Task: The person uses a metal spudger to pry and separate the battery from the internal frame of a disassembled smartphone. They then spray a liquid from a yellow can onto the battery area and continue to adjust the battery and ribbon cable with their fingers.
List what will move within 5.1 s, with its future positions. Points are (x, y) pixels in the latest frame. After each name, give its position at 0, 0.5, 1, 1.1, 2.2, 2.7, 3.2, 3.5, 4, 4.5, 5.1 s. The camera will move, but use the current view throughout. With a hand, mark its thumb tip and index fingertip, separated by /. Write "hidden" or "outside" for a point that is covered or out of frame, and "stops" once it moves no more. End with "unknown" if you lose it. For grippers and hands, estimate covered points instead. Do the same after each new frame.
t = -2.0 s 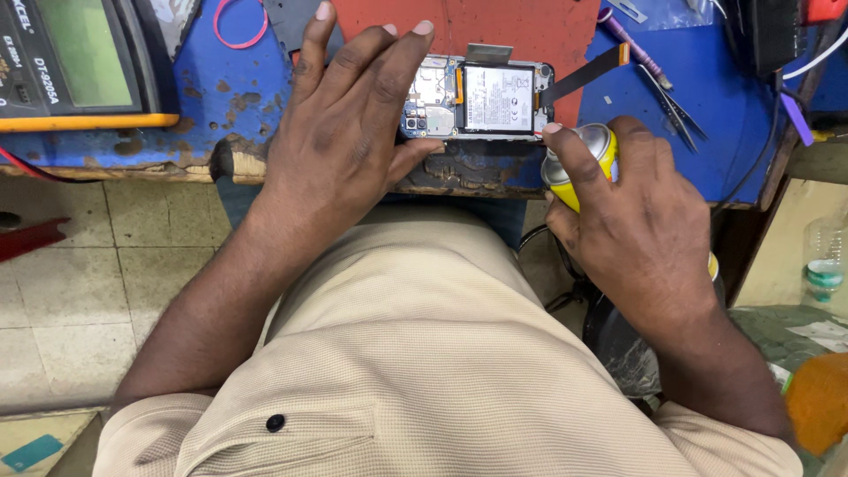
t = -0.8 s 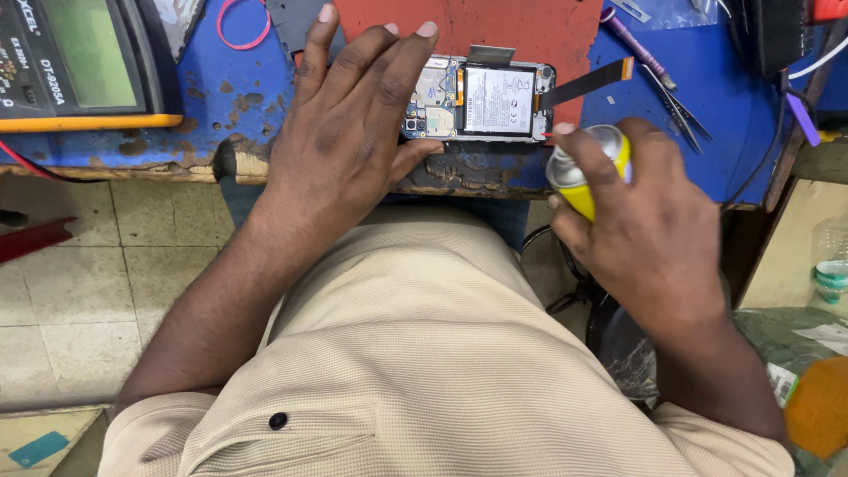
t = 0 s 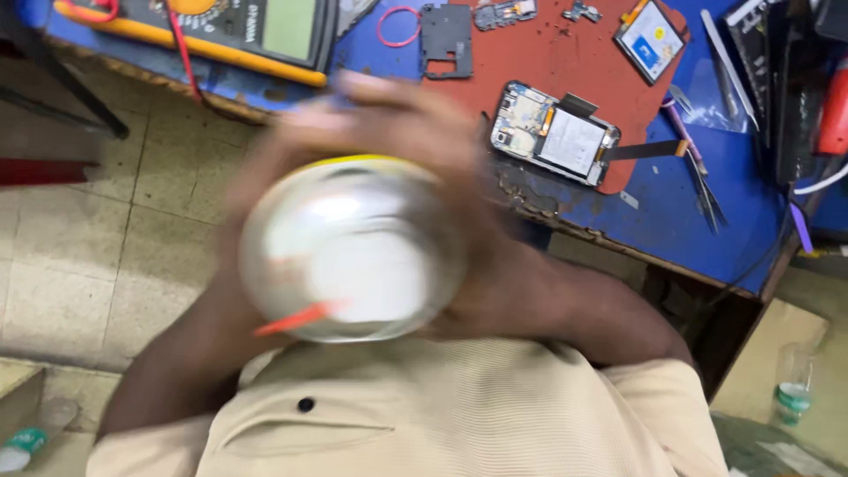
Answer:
yellow spray can: (352, 245) (248, 182) hidden hidden hidden hidden hidden hidden hidden hidden hidden
flat metal spudger blade: (578, 106) (578, 106) (578, 106) (578, 106) (586, 117) (570, 134) (569, 143) (570, 140) (579, 143) (584, 151) (574, 160)
disassembled smartphone: (554, 134) (554, 134) (554, 134) (554, 134) (554, 134) (559, 161) (555, 167) (554, 166) (555, 165) (559, 167) (560, 169)
left hand: (376, 321)/(345, 200) (267, 194)/(242, 166) (297, 160)/(284, 136) (297, 160)/(284, 138) (238, 170)/(236, 165) (551, 182)/(571, 102) (543, 192)/(558, 105) (541, 194)/(553, 111) (542, 190)/(557, 104) (545, 191)/(559, 106) (548, 190)/(555, 114)
right hand: (346, 302)/(379, 157) (684, 186)/(689, 178) (676, 193)/(699, 193) (688, 199)/(710, 199) (626, 111)/(626, 98) (612, 133)/(607, 115) (605, 138)/(600, 116) (610, 135)/(605, 116) (610, 136)/(614, 118) (628, 136)/(625, 122) (618, 140)/(613, 129)

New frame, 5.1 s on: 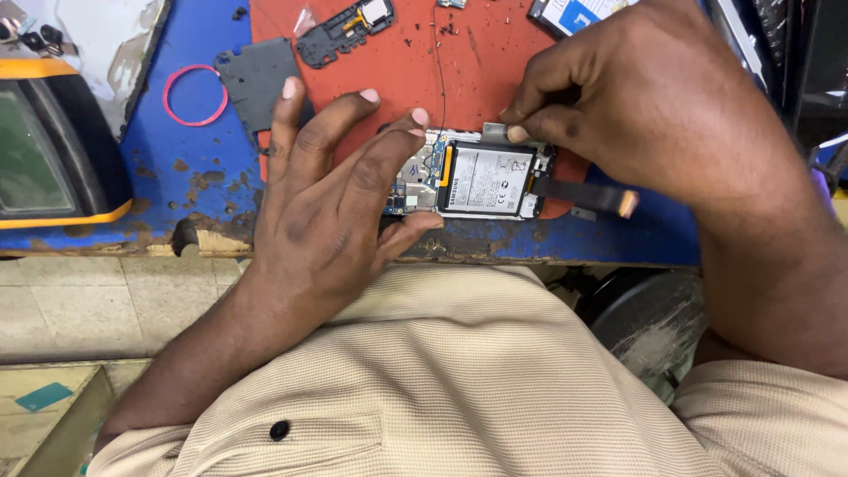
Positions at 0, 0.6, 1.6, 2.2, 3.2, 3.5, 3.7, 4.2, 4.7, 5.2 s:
flat metal spudger blade: (502, 133) (541, 172) (484, 228) (483, 226) (483, 223) (483, 225) (474, 229) (533, 237) (504, 229) (501, 226)
disassembled smartphone: (464, 176) (453, 191) (450, 191) (453, 192) (453, 195) (455, 197) stops
right hand: (534, 124)/(526, 106) (540, 168)/(546, 154) (494, 243)/(487, 225) (493, 241)/(487, 222) (495, 235)/(491, 220) (494, 235)/(494, 224) (489, 240)/(486, 232) (556, 235)/(563, 233) (517, 239)/(512, 223) (510, 231)/(506, 223)

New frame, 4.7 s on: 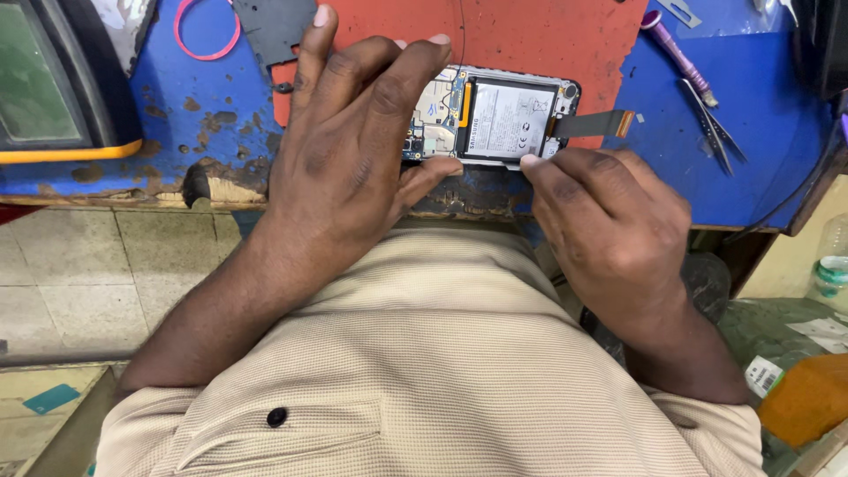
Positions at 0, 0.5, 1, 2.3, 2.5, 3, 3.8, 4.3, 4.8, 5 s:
left hand: (458, 173)/(427, 51) (459, 174)/(433, 50) (462, 171)/(440, 49) (465, 174)/(438, 52) (466, 174)/(441, 51) (468, 174)/(442, 49) stops
right hand: (534, 181)/(531, 156) (526, 178)/(523, 166) (528, 182)/(531, 173) (525, 174)/(527, 164) (522, 177)/(526, 166) (516, 174)/(522, 172) (521, 184)/(519, 169) (518, 178)/(522, 169) (522, 175)/(522, 164) (522, 187)/(515, 168)

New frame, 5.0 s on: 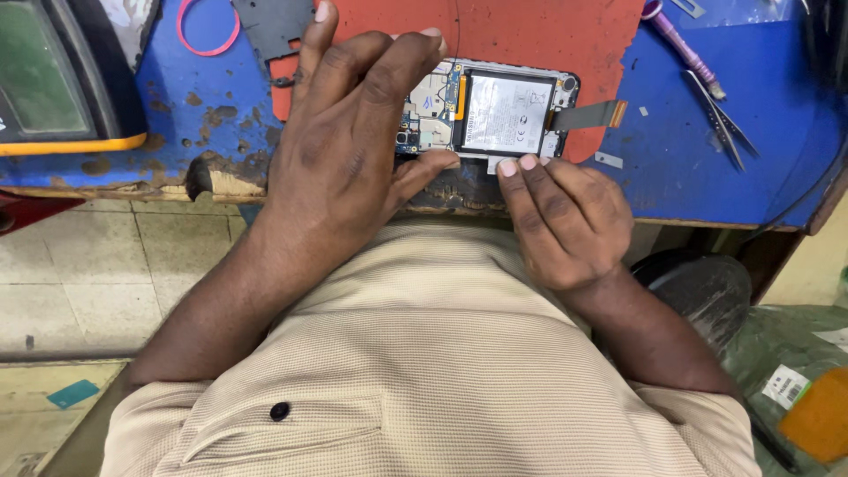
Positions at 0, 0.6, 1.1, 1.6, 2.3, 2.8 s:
right hand: (515, 183)/(506, 163) (493, 189)/(507, 165) (494, 187)/(506, 166) (494, 188)/(507, 168) (494, 188)/(506, 167) (511, 172)/(513, 164)

